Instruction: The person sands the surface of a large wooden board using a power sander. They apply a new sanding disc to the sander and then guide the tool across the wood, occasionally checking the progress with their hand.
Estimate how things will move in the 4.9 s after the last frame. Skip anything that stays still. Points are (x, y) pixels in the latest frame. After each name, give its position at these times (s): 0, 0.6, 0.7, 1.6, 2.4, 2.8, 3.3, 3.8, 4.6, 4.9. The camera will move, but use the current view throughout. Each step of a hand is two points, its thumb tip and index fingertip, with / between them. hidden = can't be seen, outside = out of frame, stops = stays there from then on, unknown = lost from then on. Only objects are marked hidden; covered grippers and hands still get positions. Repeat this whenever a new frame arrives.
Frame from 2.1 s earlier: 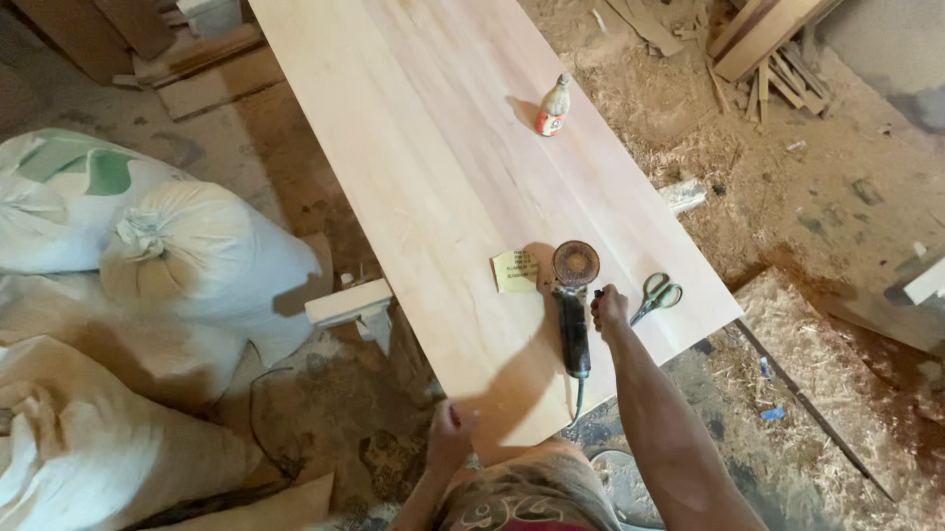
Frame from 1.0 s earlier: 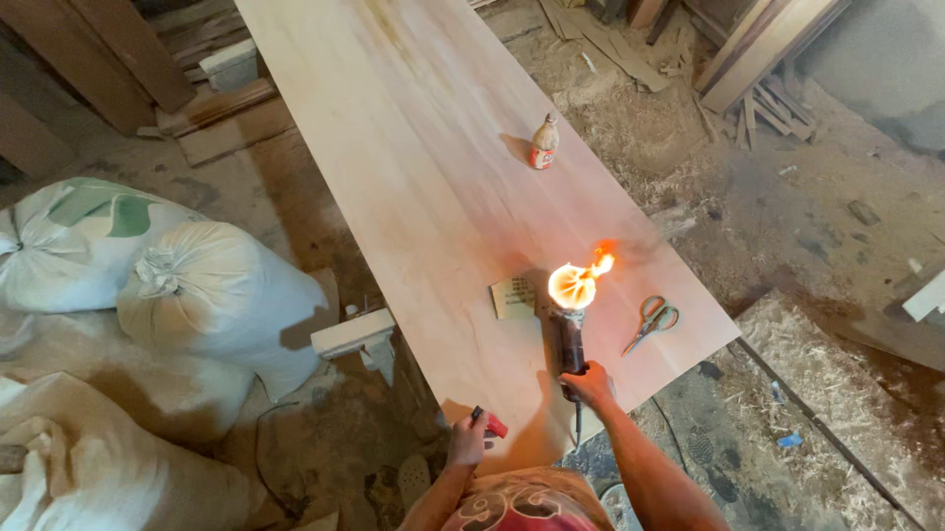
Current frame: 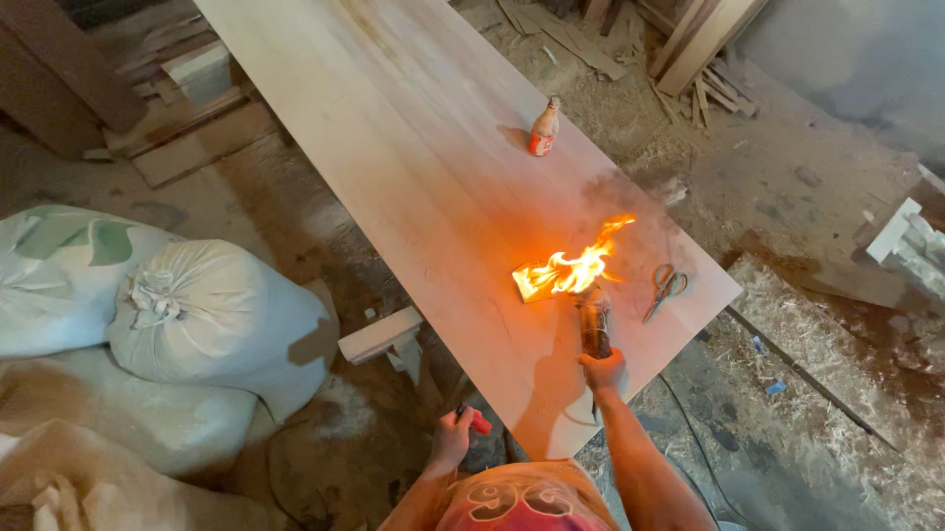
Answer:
red lighter: (475, 420) (457, 424) (452, 424) (381, 438) hidden hidden hidden hidden hidden hidden
left hand: (471, 404)/(483, 416) (454, 405)/(463, 416) (454, 408)/(461, 419) (411, 414)/(407, 428) (430, 405)/(410, 421) (411, 414)/(392, 427) (400, 422)/(380, 427) (408, 429)/(387, 438) (443, 403)/(422, 407) (452, 390)/(434, 400)
right hand: (577, 353)/(593, 350) (584, 361)/(589, 380) (581, 362)/(590, 379) (593, 424)/(614, 438) (569, 404)/(587, 410) (561, 415)/(577, 421) (575, 415)/(584, 420) (587, 427)/(593, 435) (579, 425)/(583, 433) (581, 434)/(580, 441)

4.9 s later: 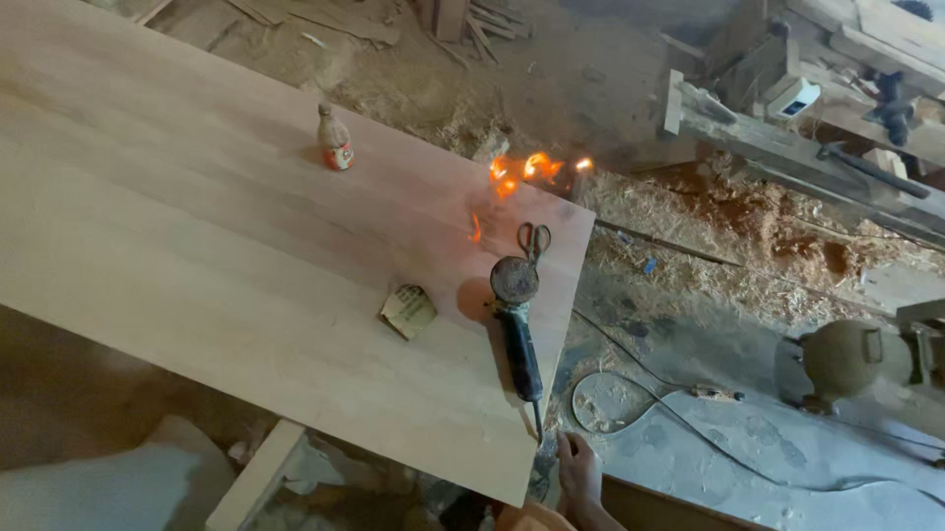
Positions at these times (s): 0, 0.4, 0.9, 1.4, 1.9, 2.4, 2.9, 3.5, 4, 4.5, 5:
black angle grinder sander: (515, 324) (515, 324) (515, 324) (515, 324) (515, 324) (544, 345) (547, 305) (547, 305) (547, 305) (547, 305) (551, 344)
yellow-backed sandpaper piece: (408, 311) (408, 311) (408, 311) (408, 311) (434, 338) (466, 347) (578, 343) (594, 334) (581, 338) (567, 327) (614, 211)
red lighter: hidden hidden (511, 421) (470, 419) (442, 434) stops
left hand: (422, 479)/(409, 501) (412, 497)/(412, 525) (477, 412)/(491, 427) (456, 420)/(457, 420) (415, 360)/(410, 363) (432, 378)/(430, 380) (529, 395)/(531, 390) (538, 384)/(539, 371) (536, 382)/(538, 373) (527, 377)/(526, 368) (521, 383)/(521, 380)
right hand: (560, 428)/(561, 431) (559, 400)/(563, 412) (499, 405)/(499, 413) (513, 426)/(519, 436) (565, 409)/(565, 424) (537, 384)/(533, 398) (568, 346)/(562, 354) (583, 346)/(573, 354) (585, 331)/(580, 339) (576, 326)/(575, 335) (599, 250)/(598, 257)

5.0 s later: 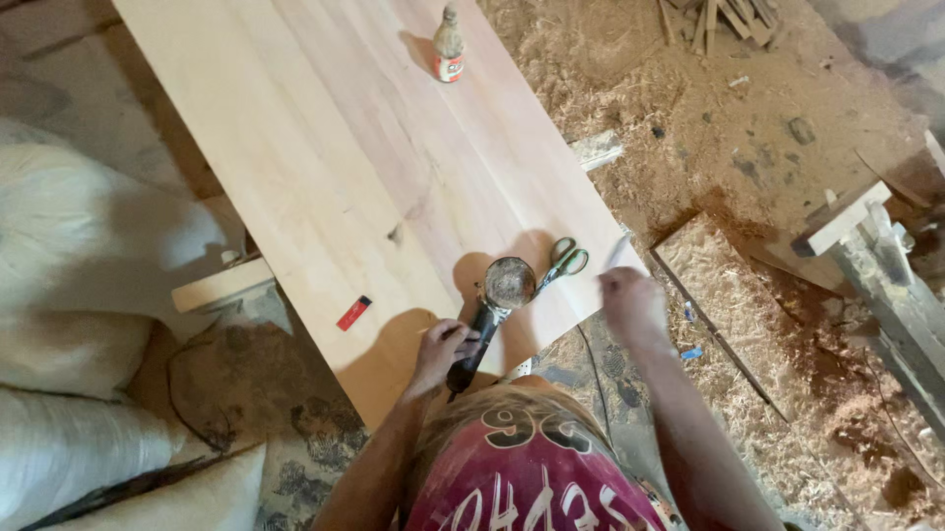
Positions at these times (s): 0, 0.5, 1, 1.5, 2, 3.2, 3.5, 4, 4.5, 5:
black angle grinder sander: (487, 320) (489, 320) (512, 292) (481, 313) stops
yellow-backed sandpaper piece: (617, 252) (527, 298) (508, 331) (529, 298) (572, 258) (559, 269) (557, 271) (541, 287) (518, 286) (560, 259)
right hand: (603, 281)/(601, 286) (560, 319)/(552, 323) (545, 323)/(547, 335) (581, 310)/(578, 309) (568, 280)/(575, 262) (566, 283)/(570, 279) (574, 266)/(580, 273) (554, 284)/(552, 290) (562, 281)/(560, 282) (556, 280)/(553, 282)

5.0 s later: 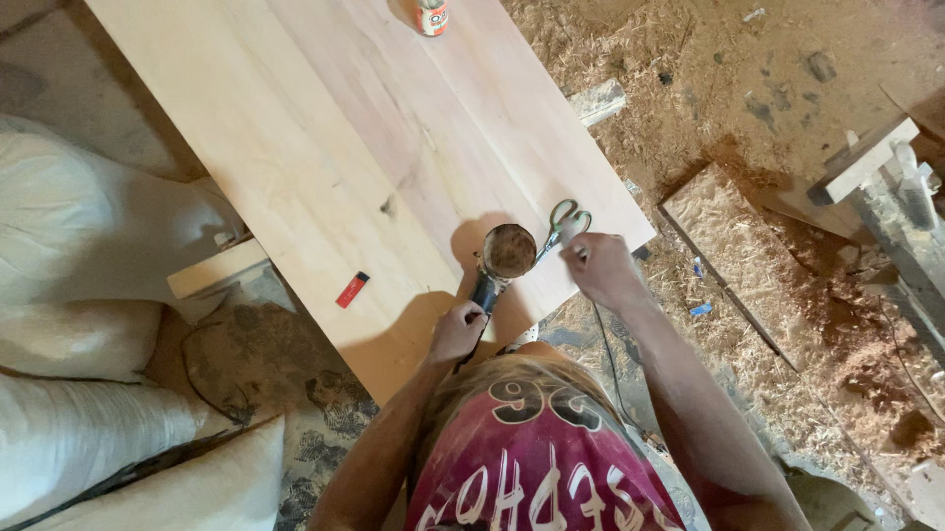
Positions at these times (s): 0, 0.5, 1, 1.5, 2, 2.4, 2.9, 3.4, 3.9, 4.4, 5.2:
yellow-backed sandpaper piece: (569, 232) (523, 264) (566, 239) (527, 261) (568, 238) (526, 259) (535, 247) (528, 259) (531, 251) (519, 260) (538, 252)
right hand: (565, 254)/(562, 256) (562, 258)/(555, 261) (564, 263)/(564, 266) (557, 260)/(554, 265) (567, 258)/(562, 260) (561, 250)/(563, 254) (579, 244)/(581, 248) (562, 252)/(561, 254) (578, 252)/(572, 254) (561, 250)/(559, 253) (580, 247)/(577, 251)

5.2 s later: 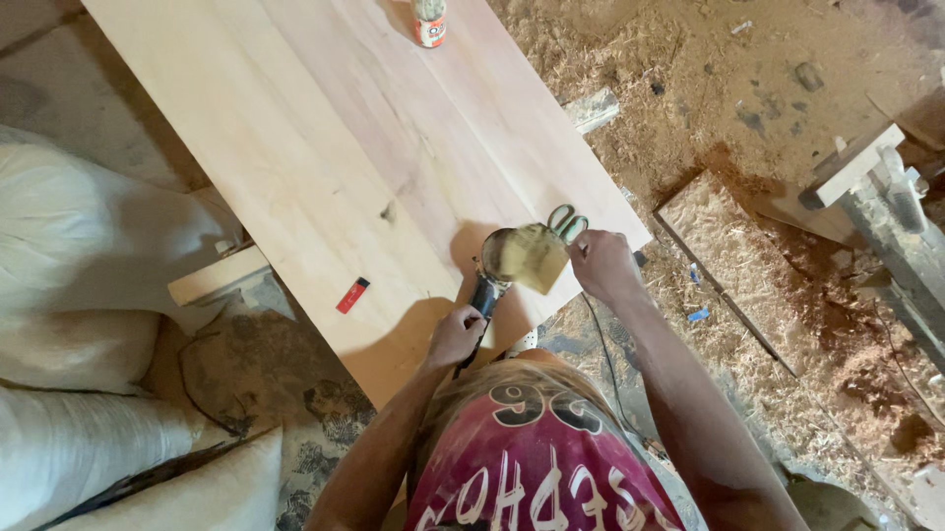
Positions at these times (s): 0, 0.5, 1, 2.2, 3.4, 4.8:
yellow-backed sandpaper piece: (534, 258) (514, 264) (536, 261) (536, 253) (498, 288) (505, 255)
left hand: (484, 322)/(480, 320) (482, 321)/(478, 319) (483, 322)/(479, 321) (483, 325)/(479, 324) (474, 296)/(473, 296) (480, 255)/(476, 255)
right hand: (576, 252)/(574, 256) (556, 256)/(555, 266) (569, 255)/(567, 258) (562, 255)/(554, 256) (535, 289)/(544, 281) (528, 253)/(534, 248)

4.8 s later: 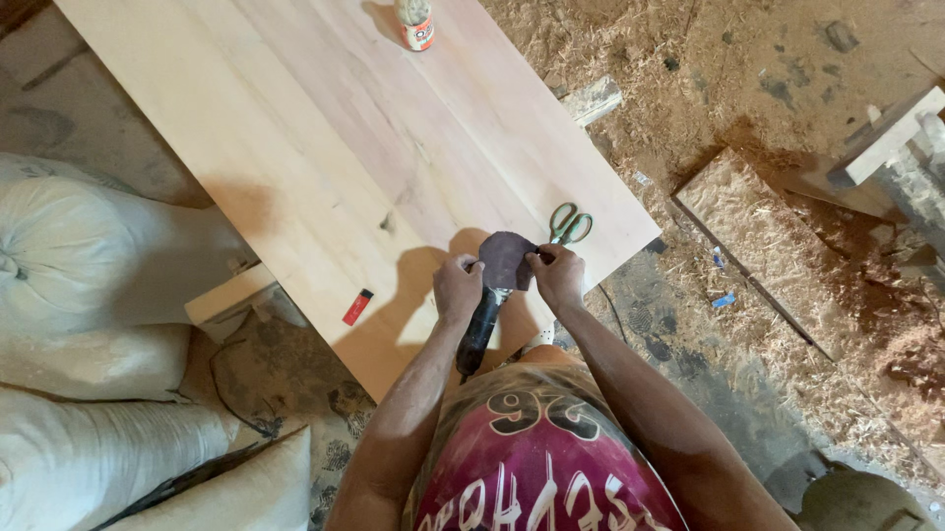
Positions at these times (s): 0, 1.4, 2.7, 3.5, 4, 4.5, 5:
black angle grinder sander: (486, 313) (486, 313) (535, 319) (528, 321) (530, 318) (543, 318) (534, 332)
yellow-backed sandpaper piece: (508, 261) (512, 260) (521, 255) (512, 249) (509, 252) (518, 252) (539, 263)
left hand: (480, 263)/(477, 263) (476, 261)/(475, 265) (460, 211)/(425, 142) (419, 238)/(367, 175) (485, 235)/(468, 199) (491, 256)/(441, 189) (564, 285)/(536, 201)
right hand: (531, 257)/(538, 251) (534, 252)/(537, 257) (538, 318)/(514, 305) (531, 319)/(508, 302) (523, 322)/(512, 296) (535, 325)/(523, 301) (533, 332)/(514, 298)

